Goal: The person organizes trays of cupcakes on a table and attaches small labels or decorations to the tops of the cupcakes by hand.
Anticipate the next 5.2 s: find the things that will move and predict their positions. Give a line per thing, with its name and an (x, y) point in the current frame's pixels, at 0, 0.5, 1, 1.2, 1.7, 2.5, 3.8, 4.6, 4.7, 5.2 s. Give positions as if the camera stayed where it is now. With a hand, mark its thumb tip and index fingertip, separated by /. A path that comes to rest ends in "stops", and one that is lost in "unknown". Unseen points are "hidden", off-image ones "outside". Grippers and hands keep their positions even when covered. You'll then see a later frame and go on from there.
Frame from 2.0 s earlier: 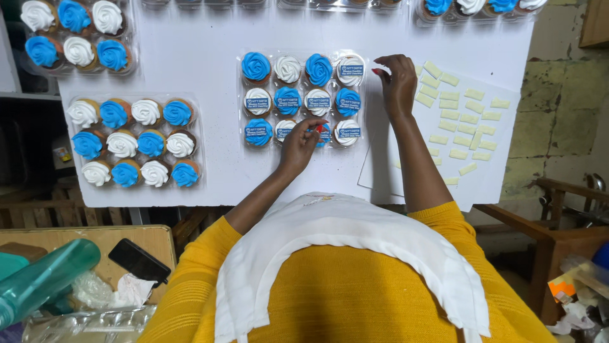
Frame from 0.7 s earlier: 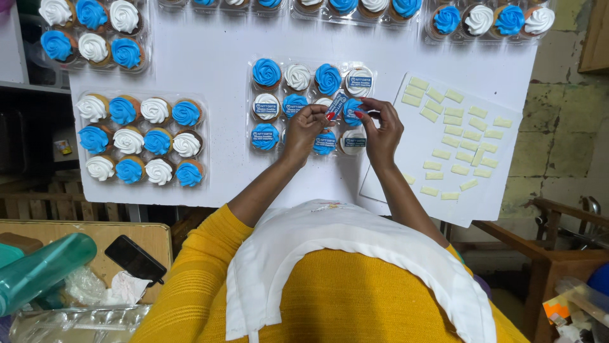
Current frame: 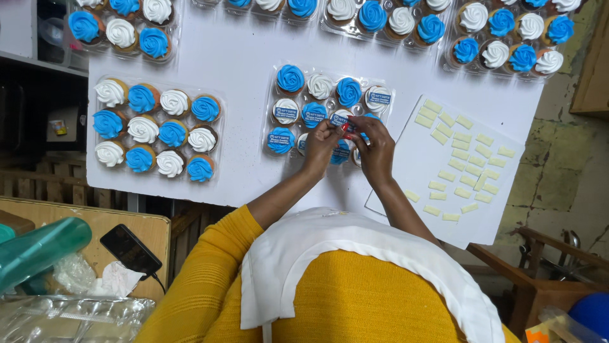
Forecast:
small blue printed label: (342, 122) (351, 98) (348, 92) (353, 93) stops
small blue printed label: (412, 196) (412, 196) (412, 196) (412, 196) (412, 196) (417, 201) (328, 90) stops
left hand: (345, 128)/(340, 128) (332, 118)/(332, 108) (330, 103)/(344, 90) (335, 105)/(348, 92) (326, 117)/(341, 105) (335, 141)/(350, 137) (323, 93)/(326, 82) (323, 90)/(326, 89) (324, 89)/(327, 90) (327, 96)/(332, 93)
right hand: (347, 132)/(351, 118) (357, 105)/(360, 95) (360, 97)/(357, 86) (366, 97)/(372, 88) (458, 117)/(457, 122) (413, 202)/(420, 200) (400, 203)/(410, 195) (405, 209)/(415, 198) (406, 210)/(416, 199) (447, 224)/(459, 216)

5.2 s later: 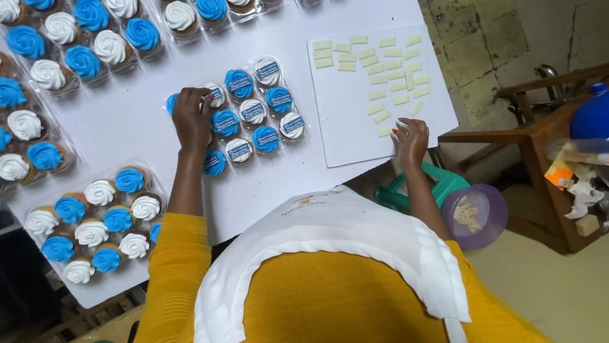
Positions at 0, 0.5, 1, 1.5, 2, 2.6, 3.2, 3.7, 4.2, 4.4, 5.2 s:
small blue printed label: (382, 117) (381, 120) (362, 124) (351, 148) (326, 147) (285, 146) (262, 142) (218, 127) (174, 102) (177, 104) (171, 112)
small cream rectangular label: (375, 109) (375, 109) (345, 118) stops
left hand: (212, 97)/(212, 92) (250, 141)/(251, 136) (268, 144)/(272, 140) (282, 146)/(287, 144) (289, 152)/(292, 146) (289, 149)/(286, 132) (270, 144)/(265, 144) (228, 130)/(226, 119) (178, 106)/(171, 95) (179, 107)/(172, 95) (194, 123)/(192, 119)
right hand: (401, 134)/(404, 121) (375, 121)/(389, 114) (344, 151)/(358, 129) (343, 172)/(346, 152) (345, 161)/(339, 154) (300, 137)/(301, 135) (281, 142)/(280, 137) (270, 137)/(262, 127) (281, 134)/(275, 125) stops

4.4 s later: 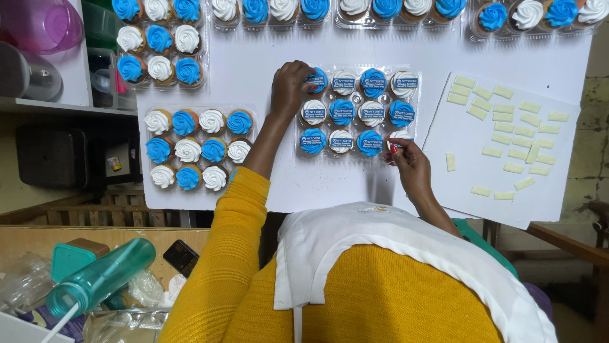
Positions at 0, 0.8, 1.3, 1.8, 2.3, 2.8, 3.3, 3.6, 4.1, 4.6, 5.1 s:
clear plastic lid: (124, 328) (124, 328) (124, 328) (124, 328) outside outside outside outside (426, 334) (420, 332) (417, 328)
left hand: (312, 84)/(313, 71) (325, 105)/(326, 101) (330, 160)/(329, 141) (156, 291)/(130, 320) outside outside (351, 284)/(347, 273) (366, 282)/(362, 277) (356, 281)/(357, 274) (358, 281)/(358, 274) (361, 287)/(361, 279)
right hand: (394, 151)/(391, 141) (396, 152)/(391, 142) (383, 152)/(359, 136) (355, 153)/(371, 155) (352, 163)/(365, 171) (364, 168)/(372, 180) (493, 301)/(539, 298) (512, 302)/(530, 287) (504, 290)/(527, 286) (509, 302)/(532, 300) (489, 300)/(512, 301)

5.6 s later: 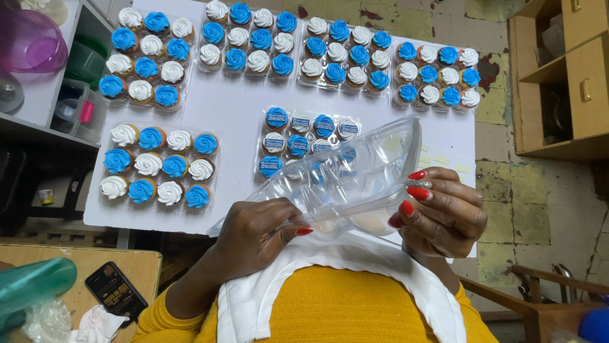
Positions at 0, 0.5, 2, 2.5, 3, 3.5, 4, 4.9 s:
clear plastic lid: (333, 183) (336, 182) hidden hidden hidden (349, 139) (323, 167) (339, 134)
clear plastic lid: hidden hidden (193, 139) outside outside outside outside outside
left hand: (303, 224)/(305, 226) (303, 219)/(305, 221) outside/(24, 193) outside outside outside (273, 172)/(243, 129) (294, 126)/(287, 105)
right hand: (387, 218)/(397, 205) (383, 197)/(393, 197) unknown

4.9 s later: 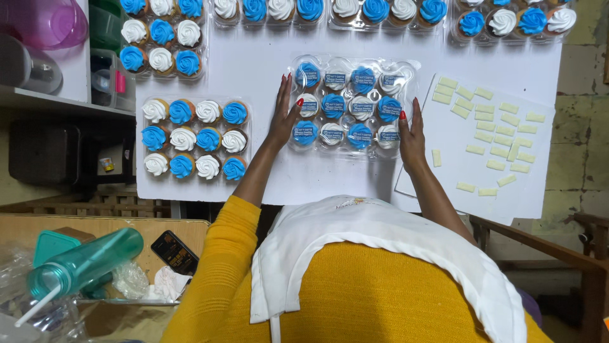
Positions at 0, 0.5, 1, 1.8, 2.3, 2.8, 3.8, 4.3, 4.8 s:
clear tray of labelled cupcakes: (347, 107) (347, 107) (347, 107) (348, 111) (350, 111) (353, 103) (363, 108) (366, 108) (369, 111)
clear plastic lid: (352, 105) (351, 101) (350, 101) (349, 104) (351, 106) (353, 99) (362, 105) (365, 105) (368, 107)
left hand: (299, 102)/(291, 76) (306, 97)/(295, 73) (305, 100)/(295, 76) (307, 104)/(295, 81) (310, 106)/(296, 83) (315, 113)/(288, 90) (334, 133)/(296, 118) (307, 91)/(302, 80) (317, 103)/(318, 102)
right hand: (404, 115)/(417, 98) (400, 108)/(412, 94) (398, 108)/(409, 95) (400, 119)/(413, 105) (373, 154)/(373, 150) (387, 137)/(387, 138) (357, 159)/(357, 159) (363, 154)/(361, 155) (380, 160)/(384, 152)

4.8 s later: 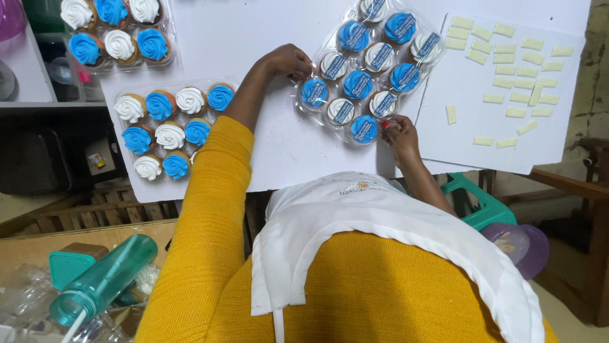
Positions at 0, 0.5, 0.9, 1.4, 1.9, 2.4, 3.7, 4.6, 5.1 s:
clear tray of labelled cupcakes: (369, 71) (370, 78) (366, 81) (366, 82) (363, 82) (365, 77) (342, 66) (317, 73) (317, 73)
clear tray of unlabelled cupcakes: (184, 133) (184, 133) (184, 133) (184, 133) (184, 133) (184, 133) (184, 133) (193, 132) (192, 149)
clear plastic lid: (369, 69) (370, 76) (366, 78) (366, 81) (362, 81) (365, 74) (341, 64) (317, 71) (317, 71)
left hand: (311, 73)/(311, 71) (319, 89)/(319, 89) (326, 56)/(325, 46) (333, 34)/(326, 33) (327, 42)/(326, 41) (298, 111)/(301, 106) (120, 174)/(129, 166) (126, 140)/(136, 132) (117, 174)/(131, 160)
right hand: (387, 127)/(390, 117) (396, 128)/(398, 119) (425, 85)/(422, 77) (422, 69)/(419, 69) (419, 71)/(417, 70) (409, 99)/(403, 102) (390, 82)/(382, 76) (263, 121)/(251, 115) (262, 128)/(251, 119)

